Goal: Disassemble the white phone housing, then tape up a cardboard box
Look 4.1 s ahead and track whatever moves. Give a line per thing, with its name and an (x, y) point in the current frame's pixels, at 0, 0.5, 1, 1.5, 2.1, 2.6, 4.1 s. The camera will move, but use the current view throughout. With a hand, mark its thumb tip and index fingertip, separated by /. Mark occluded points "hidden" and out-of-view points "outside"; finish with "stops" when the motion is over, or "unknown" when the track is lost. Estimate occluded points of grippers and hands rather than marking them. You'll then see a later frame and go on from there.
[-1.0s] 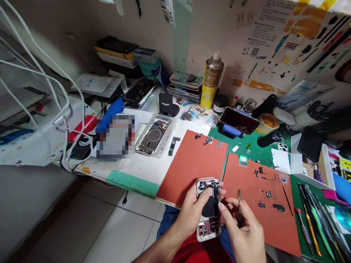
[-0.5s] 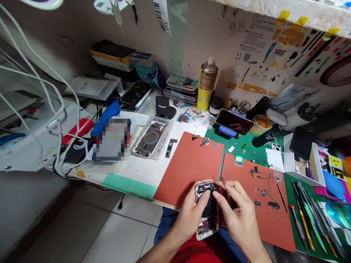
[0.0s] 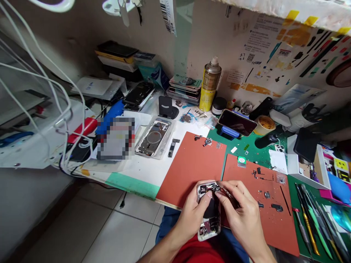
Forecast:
black charging port flex cable: (211, 189) (210, 190) (218, 193) (256, 173) (218, 145) (240, 162) (235, 160)
flat metal pry tool: (227, 194) (228, 196) (233, 188) (277, 173) (264, 162) (256, 156) (259, 237)
left hand: (211, 190)/(214, 183) (213, 195)/(211, 181) (217, 192)/(206, 175) (213, 191)/(206, 174) (211, 191)/(204, 173) (212, 190)/(204, 172) (194, 176)/(208, 170)
right hand: (222, 194)/(217, 186) (216, 194)/(216, 189) (223, 202)/(222, 183) (260, 174)/(256, 170) (225, 151)/(227, 150) (243, 157)/(242, 161) (236, 228)/(222, 222)

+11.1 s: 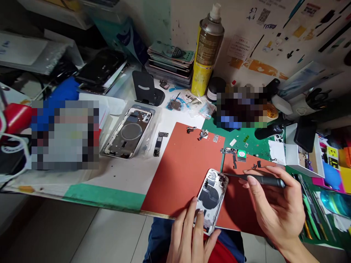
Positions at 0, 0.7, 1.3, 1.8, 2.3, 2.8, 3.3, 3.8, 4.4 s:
white phone housing: (211, 200) (216, 206) (220, 203) stops
dark gray precision screwdriver: (260, 180) (262, 189) (252, 185) (248, 182) (241, 179) (242, 178) (239, 176) (239, 176) (241, 180)
left hand: (214, 226)/(203, 214) (210, 228)/(217, 223) (213, 229)/(219, 220) (212, 229)/(220, 219) (213, 232)/(219, 221) (212, 232)/(220, 219) stops
right hand: (249, 186)/(268, 168) (249, 194)/(271, 178) (243, 187)/(261, 173) (240, 185)/(254, 170) (240, 189)/(235, 170) (239, 184)/(235, 170) (235, 183)/(233, 174) (234, 181)/(233, 178) (237, 185)/(236, 178)

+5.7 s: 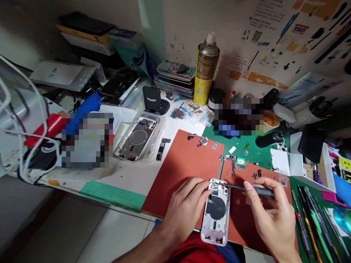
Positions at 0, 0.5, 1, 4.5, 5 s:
dark gray precision screwdriver: (253, 191) (251, 191) (253, 194) (274, 239) (237, 195)
left hand: (208, 190)/(212, 187) (209, 191)/(213, 187) (207, 190)/(212, 186) (218, 171)/(222, 171) (205, 198)/(212, 194)
right hand: (247, 188)/(255, 184) (242, 189)/(250, 185) (244, 192)/(253, 187) (252, 232)/(248, 233) (226, 196)/(223, 191)

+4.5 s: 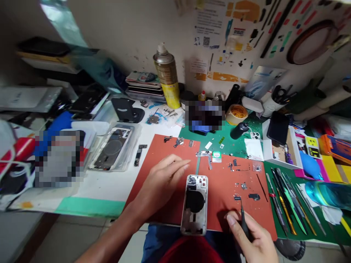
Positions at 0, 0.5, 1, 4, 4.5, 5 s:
white phone housing: (195, 205) (191, 206) (188, 205) (187, 195) (187, 195) (194, 205)
dark gray precision screwdriver: (243, 221) (207, 187) (156, 201) hidden (167, 212) (248, 208)
left hand: (186, 168)/(192, 167) (178, 195)/(184, 190) (158, 183)/(166, 190) unknown
right hand: (222, 219)/(223, 221) (196, 190)/(197, 186) (192, 185)/(190, 181) (224, 169)/(226, 171) unknown

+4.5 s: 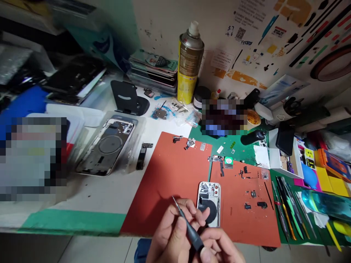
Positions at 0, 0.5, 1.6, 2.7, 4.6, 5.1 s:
white phone housing: (209, 207) (209, 214) (207, 218) (205, 214) (206, 188) hidden
dark gray precision screwdriver: (191, 229) (269, 220) (266, 222) (232, 188) hidden hidden
left hand: (181, 209)/(193, 212) outside/(214, 240) (188, 252)/(206, 237) (187, 244)/(199, 231) (169, 243)/(187, 225) unknown

